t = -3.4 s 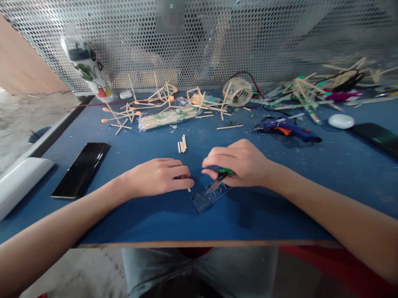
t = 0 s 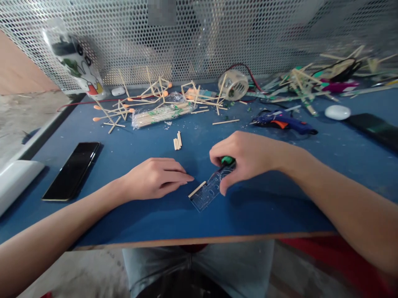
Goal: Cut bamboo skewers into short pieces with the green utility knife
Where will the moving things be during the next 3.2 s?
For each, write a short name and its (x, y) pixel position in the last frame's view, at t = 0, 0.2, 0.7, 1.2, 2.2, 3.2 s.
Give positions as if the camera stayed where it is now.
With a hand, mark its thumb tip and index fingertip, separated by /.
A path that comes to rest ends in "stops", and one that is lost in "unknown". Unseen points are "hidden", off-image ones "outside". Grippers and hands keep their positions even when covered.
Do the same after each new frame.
green utility knife: (227, 161) (277, 127) (279, 188) (230, 206) (224, 207) (223, 207)
left hand: (183, 182)/(195, 181) (180, 181)/(192, 179) (204, 236)/(202, 191) (199, 222)/(200, 198) (199, 216)/(201, 195) (190, 205)/(206, 181)
right hand: (220, 192)/(225, 166) (235, 150)/(246, 133) (272, 201)/(271, 172) (246, 227)/(233, 204) (251, 238)/(227, 210) (245, 234)/(230, 203)

